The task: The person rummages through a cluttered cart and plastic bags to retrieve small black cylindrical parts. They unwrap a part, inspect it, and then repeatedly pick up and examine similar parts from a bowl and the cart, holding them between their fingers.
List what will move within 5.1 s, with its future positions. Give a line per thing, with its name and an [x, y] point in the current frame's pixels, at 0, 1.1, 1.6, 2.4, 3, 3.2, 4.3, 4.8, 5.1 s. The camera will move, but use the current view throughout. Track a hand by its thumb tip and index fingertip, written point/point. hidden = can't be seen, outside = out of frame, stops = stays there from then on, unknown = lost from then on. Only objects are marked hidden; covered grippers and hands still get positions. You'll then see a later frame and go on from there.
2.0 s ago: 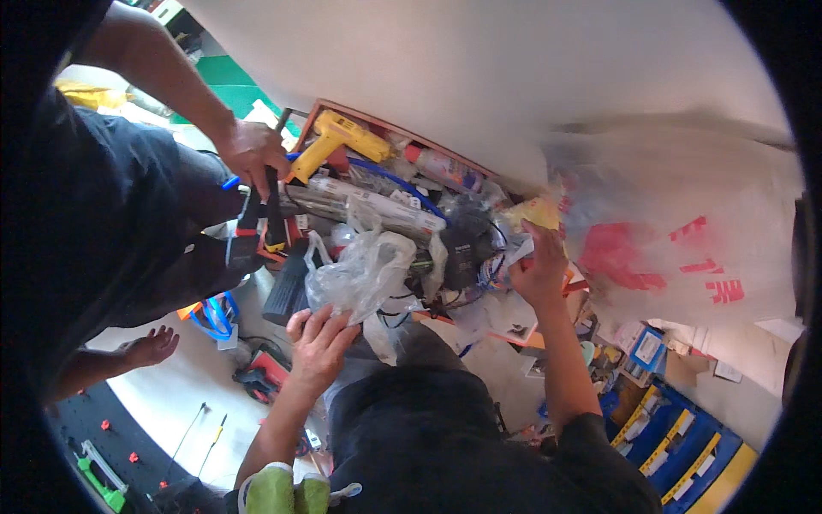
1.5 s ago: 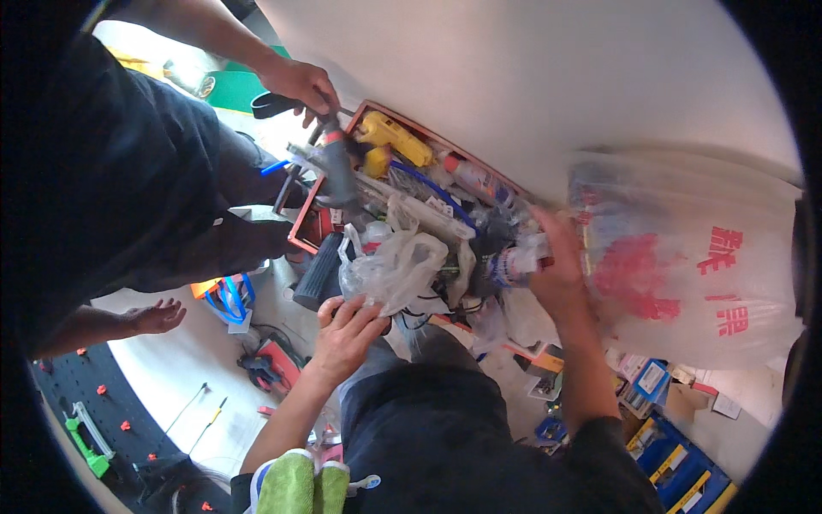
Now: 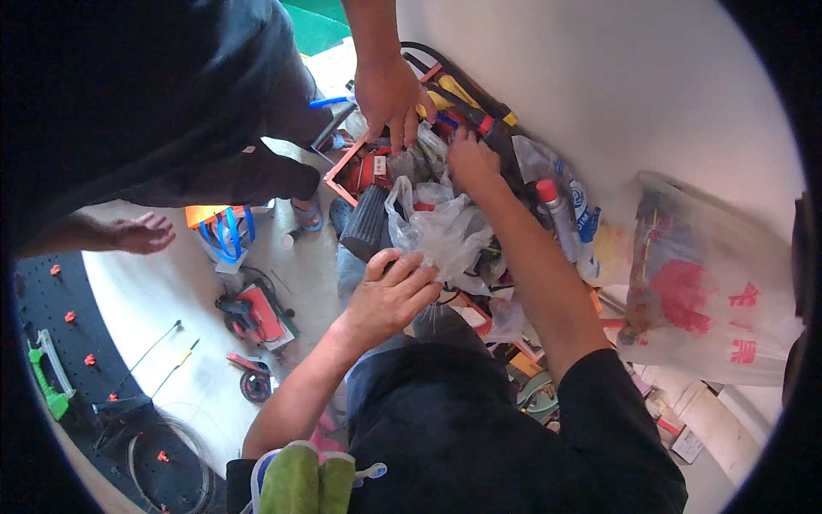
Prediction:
black tablet with red trim: [375, 227] [380, 227] [425, 172] [425, 207] stops
crumpled translucent carrier bag: [439, 234] [446, 229] [486, 206] hidden hidden hidden hidden hidden hidden
small clear plastic parts bag: hidden hidden [574, 204] [573, 248] [571, 234] [570, 242] [579, 244] [544, 251] [396, 381]
long blue plastic rod: [437, 118] [442, 146] [369, 117] stops
left hand: [422, 296]/[435, 286] [428, 292]/[443, 282] [478, 211]/[499, 201] [582, 209]/[562, 182] [548, 187]/[550, 192] [538, 207]/[542, 196] [588, 255]/[572, 249] [544, 230]/[555, 234] [392, 384]/[444, 373]
right hand: [457, 146]/[465, 137] [461, 190]/[464, 174] [592, 201]/[563, 173] [605, 272]/[562, 214] [594, 285]/[568, 225] [594, 291]/[576, 217] [611, 271]/[595, 261] [585, 317]/[602, 284] [397, 401]/[403, 395]

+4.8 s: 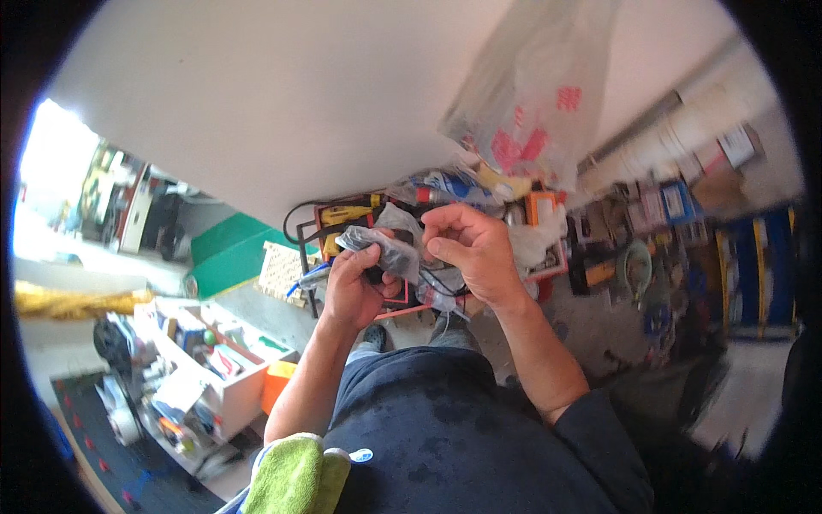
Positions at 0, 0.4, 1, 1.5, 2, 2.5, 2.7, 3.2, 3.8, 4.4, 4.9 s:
small clear plastic parts bag: [383, 248] [422, 355] [494, 472] [492, 502] [440, 497] [390, 448] [388, 438] [386, 436] [375, 440] [339, 384] [255, 341]
left hand: [371, 245]/[389, 234] [422, 358]/[444, 330] [488, 467]/[507, 457] [490, 506]/[496, 498] [457, 500]/[452, 498] [389, 459]/[383, 445] [388, 451]/[377, 440] [378, 449]/[377, 437] [396, 436]/[383, 439] [348, 389]/[344, 387] [266, 330]/[263, 338]
right hand: [428, 242]/[422, 224] [432, 363]/[440, 360] [504, 491]/[513, 482] [501, 512]/[501, 507] [454, 493]/[463, 495] [404, 444]/[410, 447] [399, 437]/[407, 433] [401, 438]/[402, 439] [375, 453]/[371, 452] [312, 401]/[324, 414] [349, 317]/[349, 312]

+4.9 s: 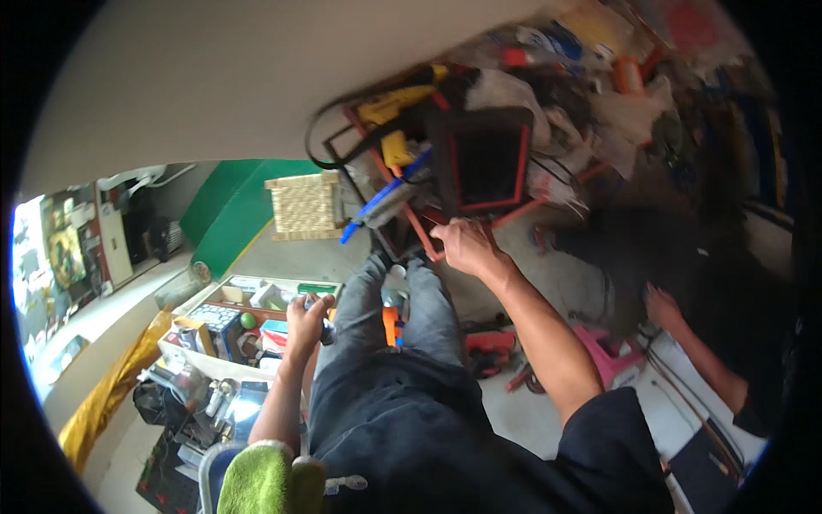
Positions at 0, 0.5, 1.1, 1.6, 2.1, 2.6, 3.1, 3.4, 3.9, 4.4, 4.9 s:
small clear plastic parts bag: [321, 321] [258, 349] [97, 290] [83, 266] [80, 193] [92, 204] [118, 224] [119, 229] [95, 225] [81, 237] [74, 229]
small black cylindrical part: hidden [453, 226] [176, 269] [92, 194] hidden hidden hidden hidden hidden hidden [83, 243]
left hand: [330, 300]/[329, 311] [255, 323]/[260, 332] [88, 263]/[91, 276] [77, 243]/[80, 253] [77, 171]/[82, 177] [93, 201]/[92, 199] [112, 228]/[112, 223] [111, 231]/[110, 226] [92, 229]/[96, 223] [82, 237]/[83, 222] [68, 223]/[72, 210]
right hand: [444, 242]/[441, 235] [459, 224]/[449, 218] [180, 273]/[173, 252] [93, 202]/[90, 181] [79, 183]/[85, 190] [100, 199]/[103, 200] [127, 227]/[134, 224] [131, 230]/[139, 227] [99, 227]/[103, 226] [79, 232]/[85, 231] [85, 233]/[82, 234]

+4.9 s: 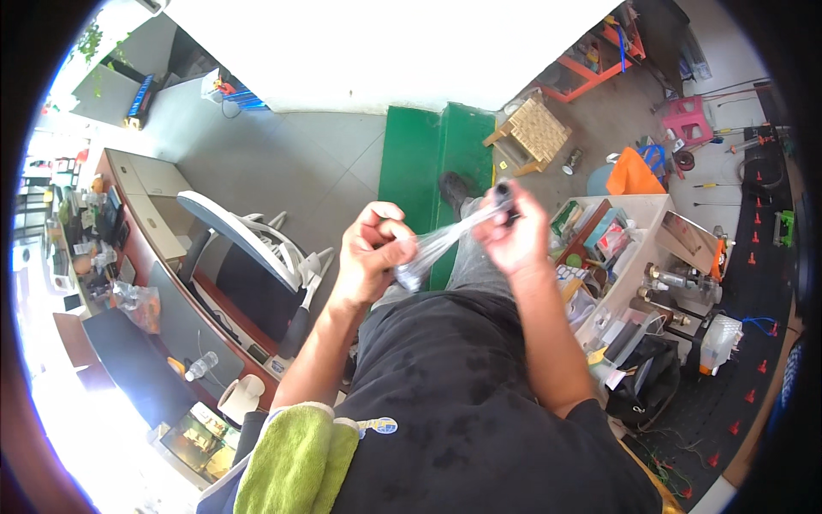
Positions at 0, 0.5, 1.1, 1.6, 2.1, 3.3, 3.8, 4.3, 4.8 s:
small clear plastic parts bag: [439, 242] [466, 198] [469, 229] [470, 220] [468, 219] [440, 226] [431, 210] [443, 225] [435, 226]
small black cylindrical part: hidden [425, 228] [426, 234] [426, 240] hidden [403, 230] [395, 226] [401, 233] [408, 239]
small black cylindrical part: [502, 194] [491, 195] [530, 226] [503, 208] [444, 225] [414, 193] [422, 206] [433, 215] [417, 207]
left hand: [410, 244]/[401, 213] [413, 175]/[447, 181] [440, 220]/[446, 176] [444, 216]/[445, 175] [468, 229]/[467, 218] [387, 182]/[417, 190] [397, 189]/[412, 199] [447, 230]/[444, 216] [416, 204]/[422, 198]
right hand: [512, 185]/[496, 203] [508, 174]/[487, 197] [546, 203]/[514, 208] [522, 192]/[496, 201] [484, 209]/[480, 217] [420, 215]/[427, 199] [438, 201]/[440, 203] [444, 193]/[452, 201] [445, 206]/[456, 210]

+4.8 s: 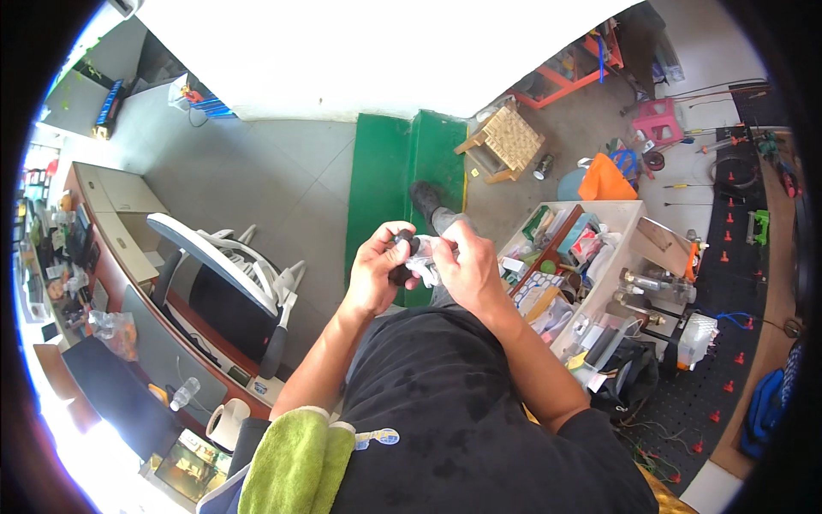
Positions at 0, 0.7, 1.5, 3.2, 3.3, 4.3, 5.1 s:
small clear plastic parts bag: [425, 261] [454, 261] [471, 258] [631, 153] [632, 149] [707, 89] [681, 18]
small black cylindrical part: hidden hidden hidden hidden hidden [695, 208] [667, 242]
small black cylindrical part: [398, 275] [383, 270] [381, 276] hidden hidden [711, 116] [683, 43]
small black cylindrical part: [406, 242] [388, 240] [397, 252] hidden hidden [715, 114] [689, 40]
left hand: [405, 239]/[410, 231] [366, 228]/[394, 227] [378, 243]/[395, 224] [659, 159]/[653, 165] [659, 156]/[654, 162] [709, 93]/[714, 98] [672, 22]/[688, 24]
right hand: [434, 239]/[446, 243] [469, 247]/[469, 254] [490, 244]/[487, 250] [657, 164]/[653, 165] [658, 165]/[654, 167] [698, 205]/[695, 205] [671, 239]/[668, 240]

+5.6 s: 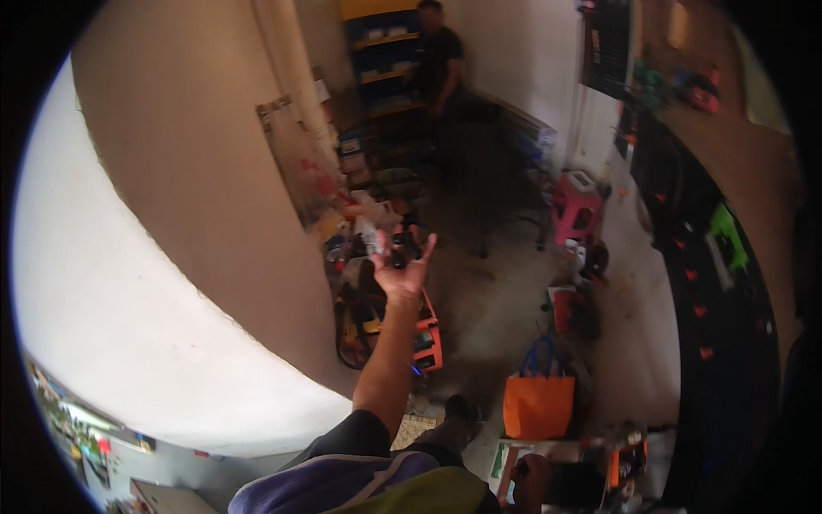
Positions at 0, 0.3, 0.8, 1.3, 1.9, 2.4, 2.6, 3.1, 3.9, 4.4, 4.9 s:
black tablet with red trim: [385, 286] [385, 286] [385, 286] [385, 286] [388, 287] [427, 290] [430, 291] stops
crumpled translucent carrier bag: hidden [358, 260] [358, 260] [358, 260] [358, 260] [385, 270] [393, 271] [389, 273] [391, 273] stops
small clear plastic parts bag: [372, 240] [407, 198] [455, 300] [440, 273] [431, 254] [394, 242] [365, 275] [357, 319] stops
small black cylindrical part: [398, 260] [420, 233] hidden hidden hidden hidden hidden hidden hidden hidden hidden
small black cylindrical part: [405, 243] [420, 221] hidden hidden hidden hidden hidden hidden hidden hidden hidden
left hand: [370, 253]/[381, 232] [401, 218]/[412, 207] [449, 298]/[456, 306] [443, 268]/[446, 280] [383, 284]/[371, 291] [434, 280]/[424, 277] [439, 280]/[429, 277] stops
right hand: [519, 466]/[524, 467] [536, 386]/[537, 389] [467, 287]/[460, 285] [441, 269]/[433, 270] [422, 256]/[422, 258] [394, 244]/[393, 246] [368, 271]/[366, 273] [373, 283]/[365, 280] [369, 267]/[371, 268] [366, 266]/[365, 267] [361, 258]/[356, 262]

